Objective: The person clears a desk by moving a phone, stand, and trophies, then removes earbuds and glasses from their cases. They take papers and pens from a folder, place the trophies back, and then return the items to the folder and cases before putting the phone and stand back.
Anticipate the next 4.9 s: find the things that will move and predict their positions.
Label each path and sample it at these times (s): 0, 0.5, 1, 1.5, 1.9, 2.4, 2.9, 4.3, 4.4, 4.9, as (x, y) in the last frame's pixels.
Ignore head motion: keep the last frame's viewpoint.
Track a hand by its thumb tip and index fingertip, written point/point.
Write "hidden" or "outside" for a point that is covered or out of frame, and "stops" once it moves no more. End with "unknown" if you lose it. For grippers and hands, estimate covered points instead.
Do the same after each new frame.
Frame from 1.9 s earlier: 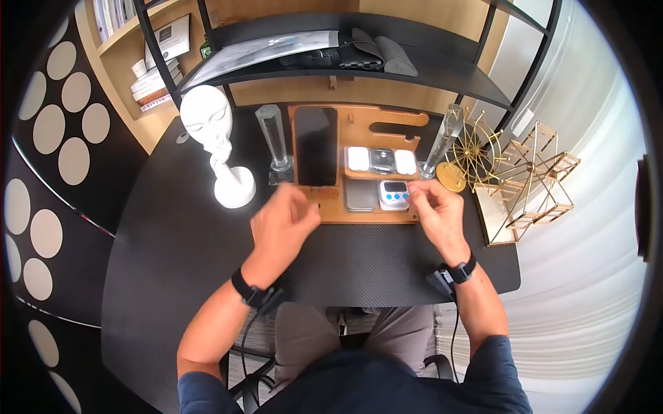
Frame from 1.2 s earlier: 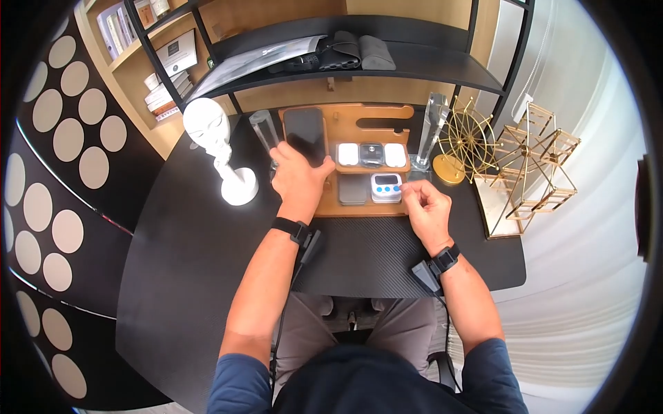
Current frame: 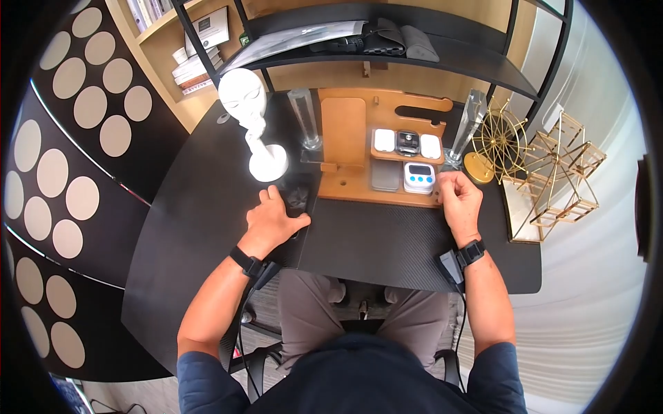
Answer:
black smartphone: (293, 205) (307, 210) (333, 221) stops
wooden phone stand: (343, 138) (343, 138) (344, 135) (345, 132) (344, 131) (344, 127) (314, 176) (315, 191) stops
left hand: (306, 219)/(273, 198) (360, 167)/(318, 145) (366, 166)/(324, 151) (357, 158)/(323, 153) (363, 160)/(328, 154) (365, 154)/(330, 149) (305, 209)/(284, 182) (318, 128)/(301, 123) (316, 127)/(304, 124) (317, 122)/(301, 116)
right hand: (441, 175)/(437, 177) (441, 175)/(439, 177) (444, 175)/(440, 176) (440, 176)/(439, 179) (438, 177)/(437, 181) (438, 178)/(437, 181) (436, 180)/(434, 182) (438, 177)/(438, 180) (450, 171)/(448, 175) (458, 139)/(472, 130)

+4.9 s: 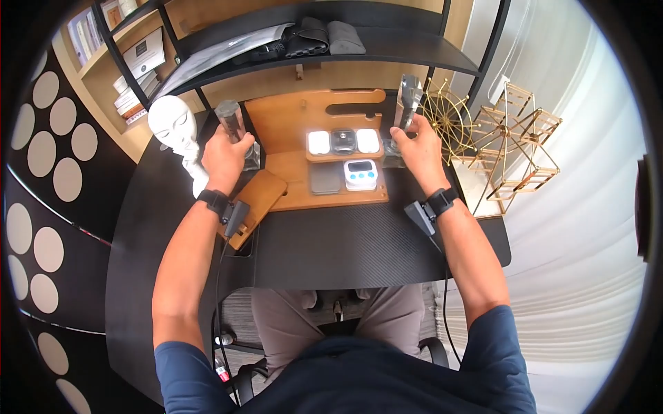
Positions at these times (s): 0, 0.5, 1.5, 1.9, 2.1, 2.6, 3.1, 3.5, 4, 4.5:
hexagonal crystal trophy: (236, 132) (251, 136) (451, 165) (469, 177) (477, 181) (481, 186) (482, 188) (477, 191) stops
slant-topped crystal trophy: (404, 116) (403, 117) (496, 210) (498, 227) stops
left hand: (249, 136)/(233, 132) (266, 143)/(249, 139) (460, 177)/(443, 162) (476, 187)/(455, 176) (484, 192)/(467, 178) (487, 196)/(474, 178) (488, 200)/(473, 174) (445, 217)/(432, 204) (304, 168)/(292, 162) (320, 158)/(310, 132)
right hand: (396, 128)/(410, 117) (390, 127)/(405, 123) (476, 230)/(485, 214) (482, 242)/(492, 224) (482, 241)/(492, 224) (482, 242)/(492, 222) (480, 240)/(490, 223) (496, 251)/(507, 238) (385, 190)/(391, 170) (361, 149)/(366, 129)

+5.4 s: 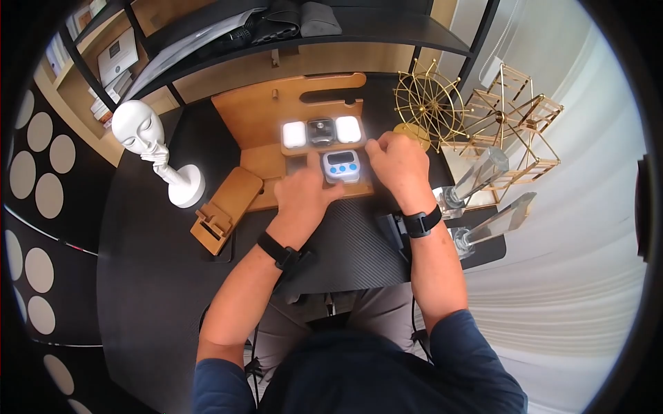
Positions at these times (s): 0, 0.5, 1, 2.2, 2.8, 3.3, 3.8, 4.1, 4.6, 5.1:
white digital timer with blue buttons: (341, 165) (361, 160) (375, 143) hidden hidden (383, 161) stops
white rounded earbud case: (348, 128) (348, 128) (348, 128) (345, 129) (349, 127) (392, 190) (385, 187) stops
silver tin lid: (297, 166) (297, 166) (297, 166) hidden hidden hidden hidden hidden (311, 167) (310, 169)
left hand: (341, 182)/(316, 166) (358, 182)/(342, 167) (345, 189)/(336, 170) (316, 170)/(309, 169) (316, 169)/(308, 171) (311, 167)/(302, 170) (310, 166)/(301, 169) (307, 167)/(297, 170) (313, 177)/(293, 171) (317, 180)/(291, 170)
right hand: (371, 142)/(379, 151) (352, 164)/(376, 160) (368, 152)/(382, 131) (338, 147)/(345, 118) (348, 140)/(354, 122) (395, 203)/(398, 181) (399, 196)/(390, 184) (397, 192)/(390, 178) (332, 187)/(351, 175) (333, 185)/(354, 171)

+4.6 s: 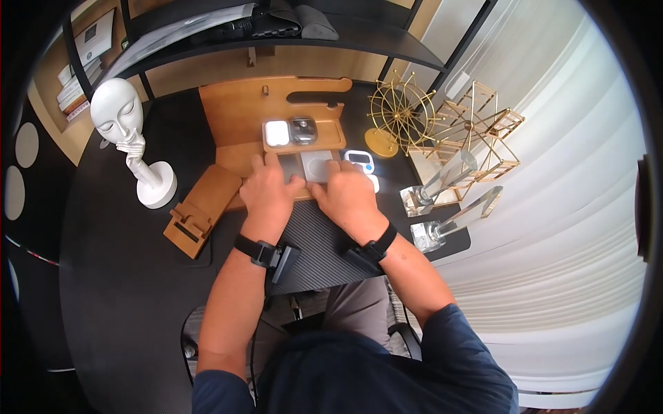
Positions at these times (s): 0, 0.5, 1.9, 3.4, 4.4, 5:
white magnetic power bank: (317, 166) (319, 166) (393, 246) (389, 250) stops
silver tin lid: (291, 167) (290, 168) (293, 190) (308, 258) (315, 247) (328, 236)
foam-lined tin base: hidden hidden hidden (300, 257) (291, 248) (282, 246)
silver teardrop-shaped magnifier: hidden hidden hidden hidden (295, 247) (281, 243)
left hand: (293, 177)/(274, 169) (298, 179)/(271, 169) (308, 200)/(274, 186) (293, 235)/(311, 231) (265, 227)/(302, 234) (256, 226)/(290, 223)
right hand: (313, 186)/(332, 174) (315, 184)/(334, 171) (387, 266)/(404, 247) (305, 264)/(309, 225) (310, 248)/(315, 215) (331, 250)/(334, 221)

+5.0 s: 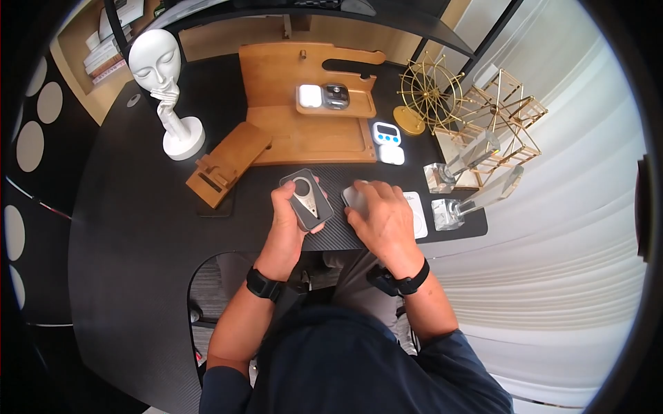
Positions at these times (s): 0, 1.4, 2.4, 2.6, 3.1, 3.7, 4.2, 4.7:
silver tin lid: (352, 197) (368, 224) stops
foam-lined tin base: (307, 200) (304, 201) (295, 208) (288, 212) (284, 217) (291, 217) stops
silver teardrop-shaped magnifier: (306, 196) (303, 199) (329, 212) (322, 213) (317, 216) (326, 220) stops
left hand: (283, 176)/(316, 179) (277, 186)/(311, 186) (292, 209)/(285, 186) (277, 212)/(265, 190) (283, 221)/(264, 190) (301, 234)/(288, 195) (303, 169)/(298, 143) (313, 154)/(308, 137)
right hand: (353, 212)/(359, 183) (308, 223)/(310, 203) (333, 226)/(331, 214) (330, 228)/(326, 216) (327, 231)/(322, 218) (335, 209)/(334, 196) (336, 103)/(342, 80) (333, 108)/(336, 81)

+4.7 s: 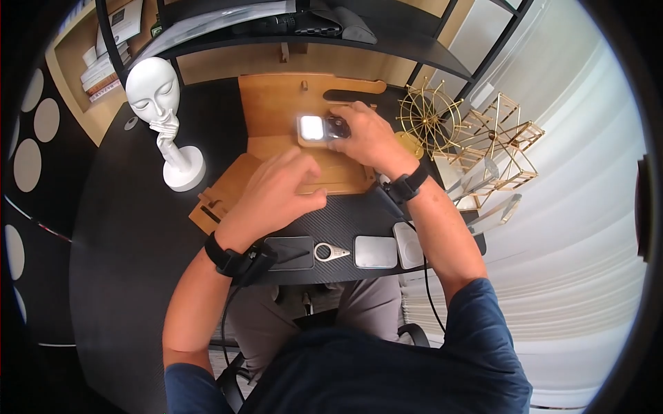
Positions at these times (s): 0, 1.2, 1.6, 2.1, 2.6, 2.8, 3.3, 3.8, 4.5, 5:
white magnetic power bank: (408, 245) (408, 245) (408, 245) (408, 245) (408, 245) (408, 245) (408, 245) (414, 239) (407, 227) hidden
dark transparent earbud case: (337, 127) (313, 171) (313, 166) (320, 181) (334, 204) (353, 209) (378, 210) (377, 206) (377, 206) hidden
dark gray earbuds: hidden hidden hidden (326, 166) (364, 167) (389, 185) (389, 199) (394, 206) (394, 206) hidden
left hand: (318, 193)/(313, 176) (323, 188)/(303, 172) (324, 184)/(302, 158) (326, 198)/(308, 163) (335, 222)/(326, 191) (350, 223)/(345, 195) (365, 226)/(372, 196) (375, 267)/(378, 232) (367, 260)/(371, 227) (324, 212)/(312, 198)
right hand: (335, 141)/(337, 112) (325, 189)/(315, 148) (333, 175)/(325, 145) (330, 168)/(323, 154) (370, 176)/(372, 160) (391, 195)/(393, 180) (391, 209)/(397, 202) (412, 243)/(425, 222) (401, 239)/(415, 221) (336, 152)/(347, 134)

